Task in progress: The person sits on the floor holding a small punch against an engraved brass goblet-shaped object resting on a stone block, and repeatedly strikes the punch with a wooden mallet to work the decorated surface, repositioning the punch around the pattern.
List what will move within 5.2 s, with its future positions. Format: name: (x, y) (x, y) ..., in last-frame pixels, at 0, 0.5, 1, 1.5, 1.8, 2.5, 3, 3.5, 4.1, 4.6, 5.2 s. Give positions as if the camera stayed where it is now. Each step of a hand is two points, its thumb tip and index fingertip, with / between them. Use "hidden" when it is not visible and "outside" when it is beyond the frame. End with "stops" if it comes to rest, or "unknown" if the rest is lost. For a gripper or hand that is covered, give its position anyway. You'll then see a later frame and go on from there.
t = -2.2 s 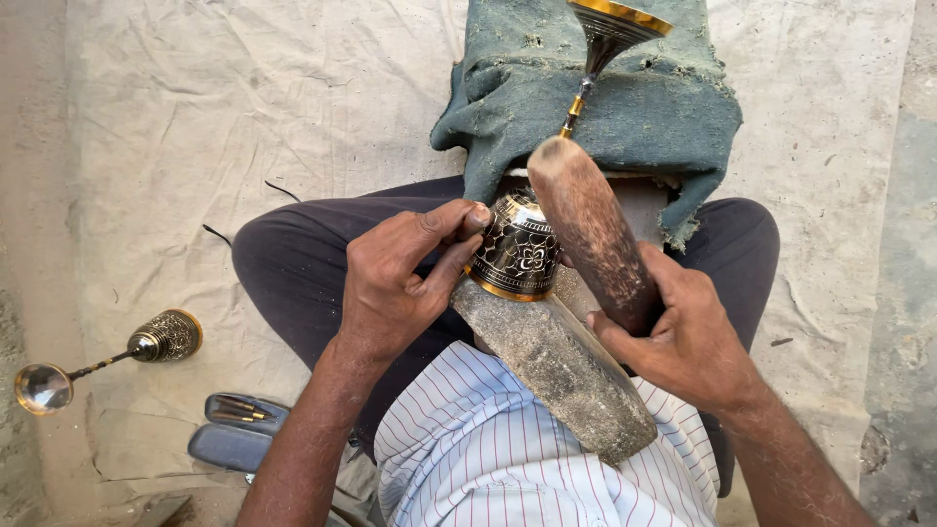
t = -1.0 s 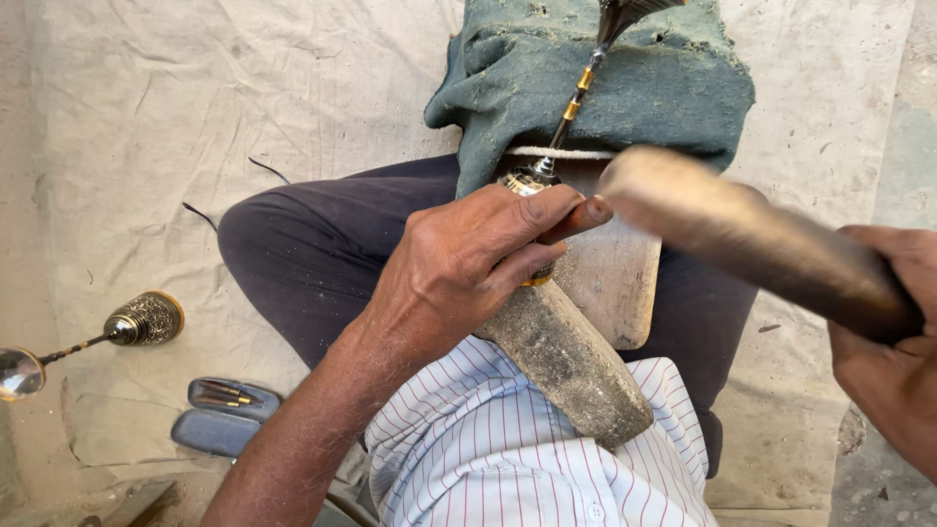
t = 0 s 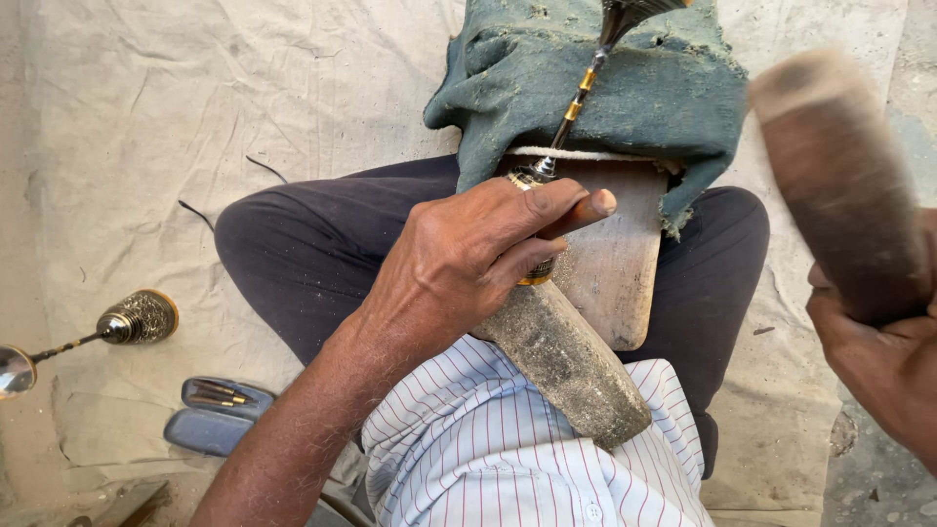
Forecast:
wooden mallet stick: (846, 190) (899, 289) (651, 172) (640, 164) (798, 171) (808, 154) (832, 141) (775, 196) (779, 189) (788, 161) outside
small brown engraving punch: (571, 220) (571, 218) (399, 184) (414, 165) (538, 186) (581, 172) (591, 176) (587, 179) (591, 173) stops
left hand: (560, 256)/(580, 191) (563, 249)/(581, 186) (418, 184)/(388, 158) (444, 167)/(411, 138) (550, 222)/(545, 161) (574, 219)/(591, 134) (577, 218)/(596, 138) (578, 218)/(596, 131) stops
right hand: (823, 289)/(837, 243) (822, 276)/(835, 234) (603, 281)/(617, 224) (574, 258)/(604, 223) (709, 295)/(749, 213) (828, 258)/(836, 210) (884, 255)/(864, 228) (845, 245)/(854, 205) (859, 249)/(864, 200) (836, 239)/(850, 188) (861, 241)/(872, 201)

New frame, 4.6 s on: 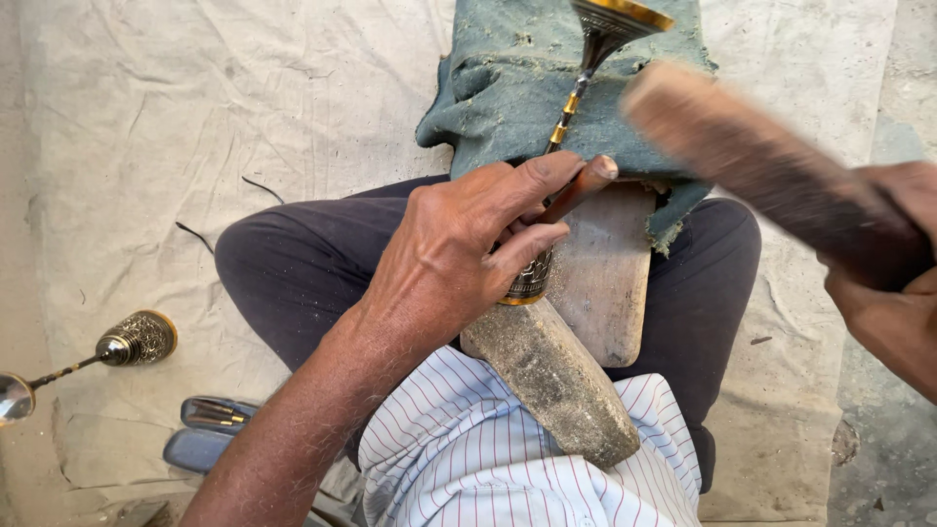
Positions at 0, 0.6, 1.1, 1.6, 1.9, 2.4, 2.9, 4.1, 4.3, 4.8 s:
wooden mallet stick: (776, 176) (925, 169) (885, 143) (916, 215) (785, 197) (811, 177) (818, 176) (842, 302) (774, 156) (743, 158)
small brown engraving punch: (575, 192) (579, 195) (579, 193) (583, 190) (583, 197) (582, 192) (576, 190) (535, 186) (546, 186) (545, 186)
left hand: (561, 241)/(584, 158) (563, 240)/(577, 156) (564, 239)/(586, 156) (564, 237)/(585, 155) (567, 239)/(588, 155) (564, 238)/(589, 156) (562, 238)/(583, 157) (548, 225)/(539, 160) (552, 225)/(553, 156) (545, 224)/(541, 160)
right hand: (825, 253)/(838, 202) (850, 254)/(859, 215) (862, 258)/(869, 231) (856, 258)/(850, 217) (842, 265)/(832, 222) (849, 265)/(858, 243) (856, 277)/(876, 255) (764, 303)/(790, 258) (799, 248)/(812, 202) (768, 199)/(780, 201)

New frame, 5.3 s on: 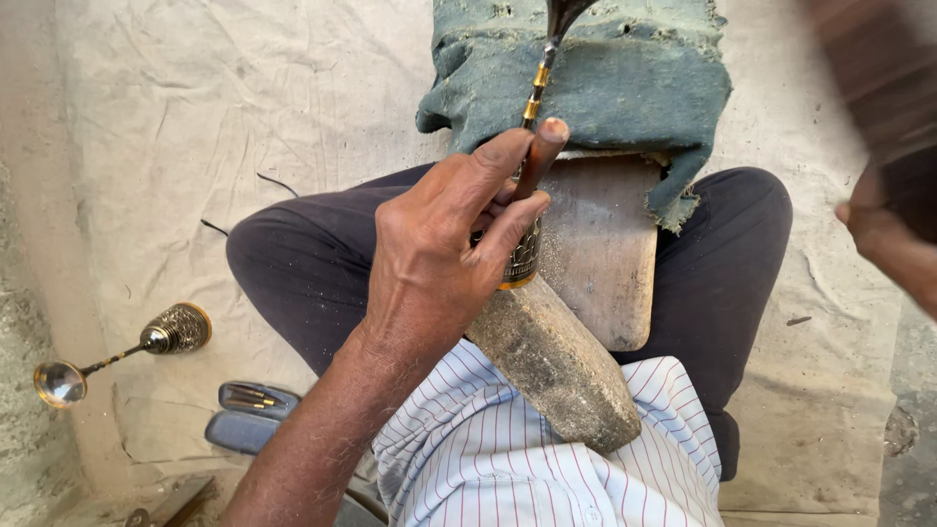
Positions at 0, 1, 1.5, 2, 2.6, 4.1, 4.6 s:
wooden mallet stick: (886, 95) (936, 160) (898, 119) (924, 300) (916, 107) (760, 276) (758, 278)
small brown engraving punch: (537, 161) (553, 167) (559, 172) (540, 159) (543, 164) (451, 204) (449, 197)
engraved black and brass goblet: (529, 120) (529, 120) (529, 120) (529, 120) (529, 120) (522, 170) (520, 170)
left hand: (541, 205)/(529, 130) (545, 210)/(540, 131) (547, 216)/(554, 137) (549, 208)/(541, 131) (545, 204)/(534, 135) (530, 254)/(489, 177) (506, 253)/(486, 178)
right hand: (829, 191)/(844, 185) (862, 198)/(882, 169) (851, 212)/(860, 162) (865, 217)/(887, 178) (849, 189)/(866, 143) (712, 286)/(730, 272) (710, 289)/(729, 275)

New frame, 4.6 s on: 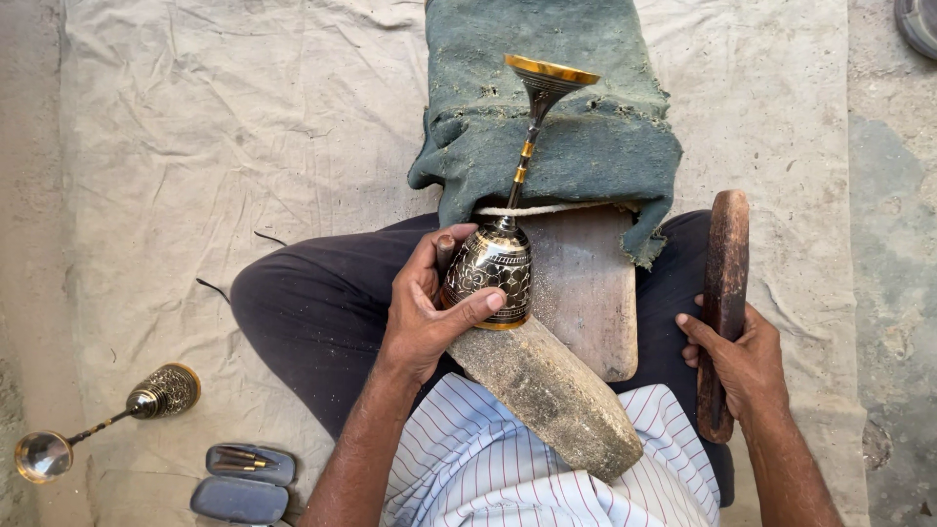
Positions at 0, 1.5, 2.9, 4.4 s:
wooden mallet stick: (723, 307) (720, 310) (722, 225) hidden
small brown engraving punch: (444, 249) (436, 250) (552, 234) hidden
left hand: (499, 297)/(476, 231) (457, 272)/(445, 242) (539, 274)/(551, 206) outside
right hand: (683, 320)/(698, 306) (681, 326)/(695, 310) (793, 299)/(787, 277) (875, 498)/(726, 405)

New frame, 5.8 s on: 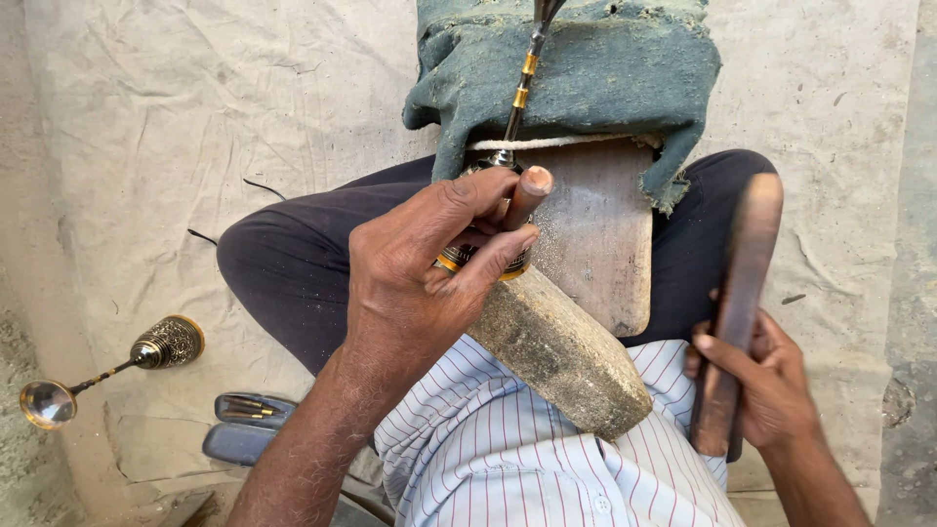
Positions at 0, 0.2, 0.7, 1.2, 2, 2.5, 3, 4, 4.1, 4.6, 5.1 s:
wooden mallet stick: (739, 307) (734, 298) (779, 285) (700, 323) (736, 300) (760, 277) (868, 201) (868, 65) (874, 70) (908, 97) (881, 99)
small brown engraving punch: (523, 203) (548, 197) (598, 207) (621, 250) (687, 223) (540, 203) (494, 172) (529, 185) (534, 186) (536, 195) (522, 177)
left hand: (530, 240)/(522, 177) (547, 240)/(543, 173) (571, 241)/(620, 178) (641, 259)/(602, 242) (611, 223)/(676, 202) (526, 246)/(535, 177) (511, 218)/(495, 146) (535, 229)/(520, 148) (538, 228)/(519, 145) (536, 233)/(534, 158) (527, 226)/(518, 140)
right hand: (704, 343)/(714, 304) (697, 335)/(713, 297) (680, 365)/(698, 339) (677, 377)/(698, 355) (676, 387)/(693, 353) (702, 372)/(724, 321) (772, 322)/(791, 303) (932, 190)/outside (935, 195)/outside outside (936, 208)/outside

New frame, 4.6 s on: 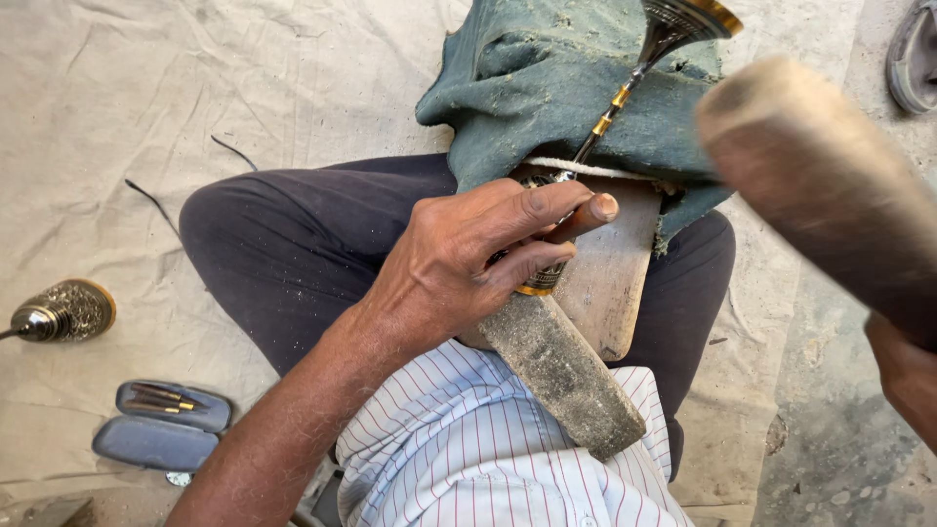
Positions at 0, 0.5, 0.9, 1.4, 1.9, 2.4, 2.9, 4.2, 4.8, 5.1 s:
wooden mallet stick: (834, 198) (818, 195) (782, 217) (779, 232) (881, 170) (788, 225) (791, 195) (910, 149) (935, 225) (838, 310)
small brown engraving punch: (577, 224) (568, 205) (571, 218) (573, 220) (577, 217) (579, 215) (569, 217) (576, 217) (573, 223) (555, 188)
left hand: (564, 259)/(588, 190) (559, 251)/(576, 170) (556, 259)/(584, 188) (558, 259)/(585, 181) (562, 260)/(593, 179) (560, 259)/(592, 176) (555, 258)/(585, 182) (559, 260)/(599, 187) (555, 266)/(602, 198) (558, 242)/(575, 168)
right hand: (842, 296)/(854, 279) (845, 288)/(859, 268) (840, 272)/(852, 249) (845, 286)/(856, 261) (832, 234)/(842, 206) (841, 256)/(848, 230) (855, 263)/(859, 241) (875, 281)/(878, 264) (857, 291)/(869, 267) (735, 293)/(799, 275)

